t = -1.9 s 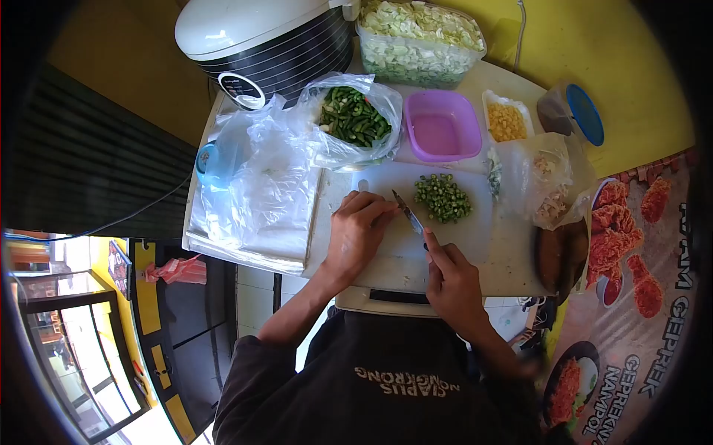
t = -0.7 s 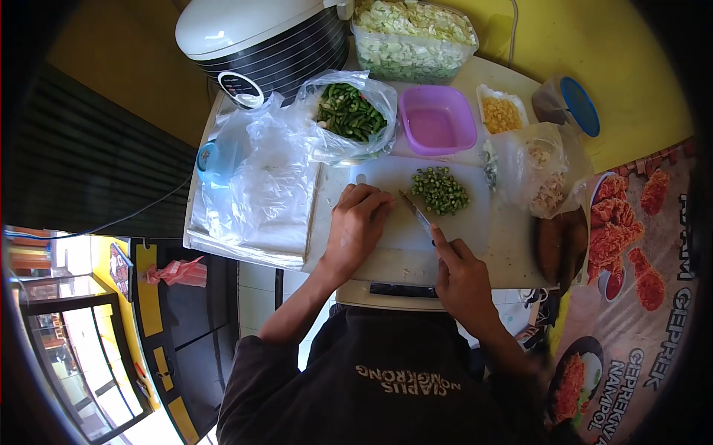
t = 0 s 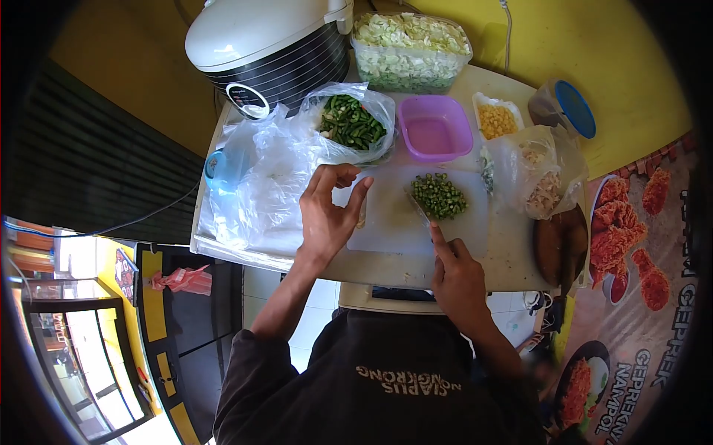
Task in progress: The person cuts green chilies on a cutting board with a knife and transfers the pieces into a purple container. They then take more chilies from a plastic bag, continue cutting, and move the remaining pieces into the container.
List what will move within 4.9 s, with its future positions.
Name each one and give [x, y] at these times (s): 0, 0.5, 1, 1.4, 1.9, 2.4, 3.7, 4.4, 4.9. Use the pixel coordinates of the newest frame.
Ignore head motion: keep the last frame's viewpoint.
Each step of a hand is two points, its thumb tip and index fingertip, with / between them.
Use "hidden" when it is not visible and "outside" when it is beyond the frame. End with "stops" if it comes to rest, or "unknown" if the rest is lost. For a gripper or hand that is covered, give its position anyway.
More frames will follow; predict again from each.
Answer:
small kitchen knife: [426, 217] [418, 221] [419, 222] [420, 222] [421, 225] [418, 225] [412, 216] [425, 231] [419, 223]
green chili: hidden hidden hidden [338, 145] [392, 181] [396, 202] [397, 202] stops
left hand: [364, 177]/[355, 172] [330, 127]/[334, 120] [328, 146]/[336, 136] [337, 150]/[338, 141] [381, 186]/[383, 175] [388, 208]/[390, 198] [388, 210]/[390, 200] [391, 216]/[392, 207] [393, 214]/[393, 207]

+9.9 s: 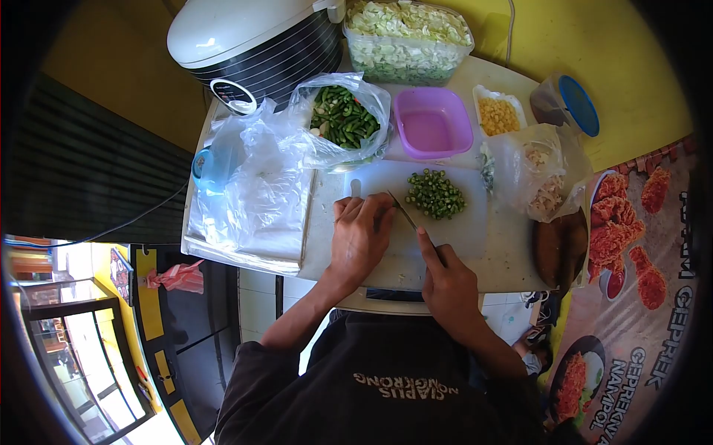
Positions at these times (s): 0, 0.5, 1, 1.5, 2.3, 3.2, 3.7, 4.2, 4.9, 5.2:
small kitchen knife: [412, 224] [418, 229] [413, 227] [406, 217] [425, 238] [428, 219] [417, 221] [416, 219] [412, 225] [406, 235]
green chili: hidden hidden hidden hidden hidden hidden hidden [322, 131] [383, 209] [383, 214]
left hand: [391, 211]/[387, 203] [391, 210]/[386, 204] [390, 211]/[386, 205] [391, 210]/[386, 203] [391, 210]/[388, 204] [362, 192]/[365, 180] [314, 133]/[321, 118] [318, 134]/[316, 128] [373, 223]/[376, 204] [375, 223]/[377, 211]
right hand: [430, 271]/[419, 229] [438, 278]/[428, 235] [432, 274]/[422, 231] [429, 268]/[416, 224] [448, 272]/[440, 240] [444, 261]/[438, 223] [439, 260]/[428, 227] [435, 261]/[427, 224] [427, 271]/[420, 232] [424, 279]/[415, 242]

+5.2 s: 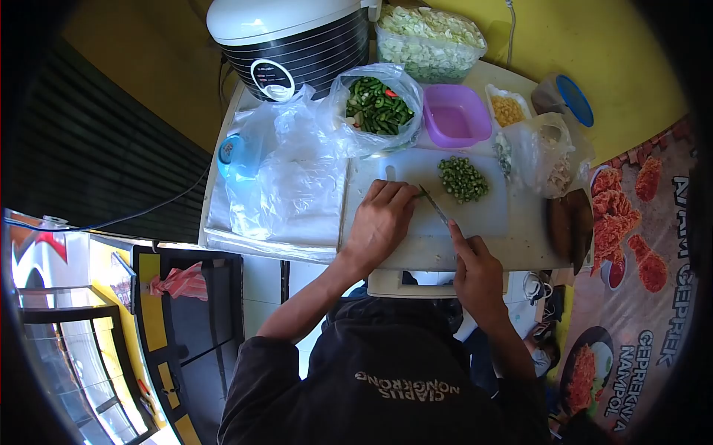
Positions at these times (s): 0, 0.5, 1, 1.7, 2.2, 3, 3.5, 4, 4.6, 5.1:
small kitchen knife: [441, 215] [453, 210] [454, 211] [440, 198] [452, 209] [453, 207] [452, 209] [449, 206] [447, 207] [457, 199]
left hand: [412, 204]/[415, 192] [421, 198]/[427, 188] [419, 202]/[426, 190] [419, 203]/[427, 191] [420, 199]/[425, 189] [424, 199]/[427, 190] stops
right hand: [459, 257]/[452, 219] [474, 251]/[465, 213] [478, 256]/[465, 216] [468, 244]/[451, 202] [479, 253]/[464, 213] [479, 254]/[466, 213] [476, 255]/[464, 213] [473, 253]/[462, 212] [471, 254]/[457, 213] [475, 244]/[469, 205]

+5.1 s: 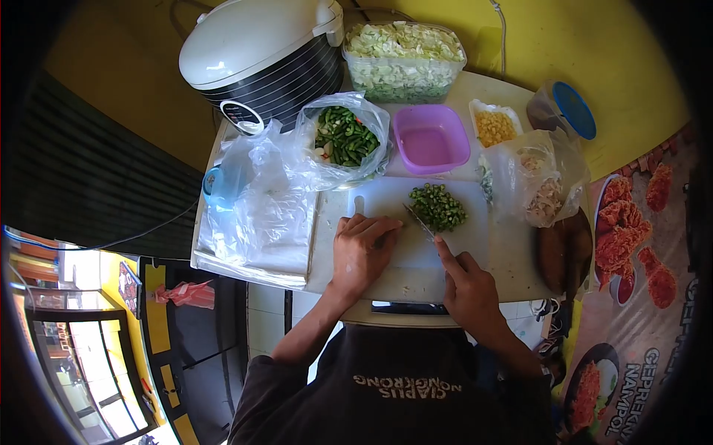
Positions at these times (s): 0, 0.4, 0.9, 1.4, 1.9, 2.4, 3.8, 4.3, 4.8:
small kitchen knife: [428, 230] [422, 236] [411, 227] [413, 229] [427, 232] [418, 236] [423, 249] [429, 244] [425, 241]
left hand: [396, 232]/[397, 225] [397, 230]/[396, 222] [396, 230]/[397, 224] [397, 230]/[398, 224] [398, 229]/[388, 220] [398, 229]/[388, 223] [385, 236]/[385, 217] [387, 236]/[386, 216] [331, 146]/[334, 141]
right hand: [447, 276]/[438, 237] [443, 281]/[432, 243] [437, 277]/[420, 233] [439, 278]/[422, 234] [449, 280]/[437, 240] [442, 284]/[427, 242] [444, 284]/[434, 250] stops

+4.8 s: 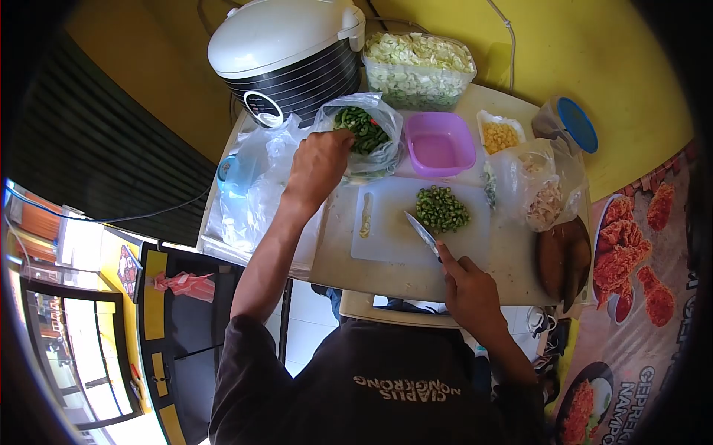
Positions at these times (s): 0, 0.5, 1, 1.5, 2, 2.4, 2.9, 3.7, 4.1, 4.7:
left hand: [346, 143]/[349, 138] [340, 159]/[347, 146] [350, 145]/[347, 140] [392, 221]/[400, 212] [359, 203]/[362, 188] [395, 232]/[401, 218] stops

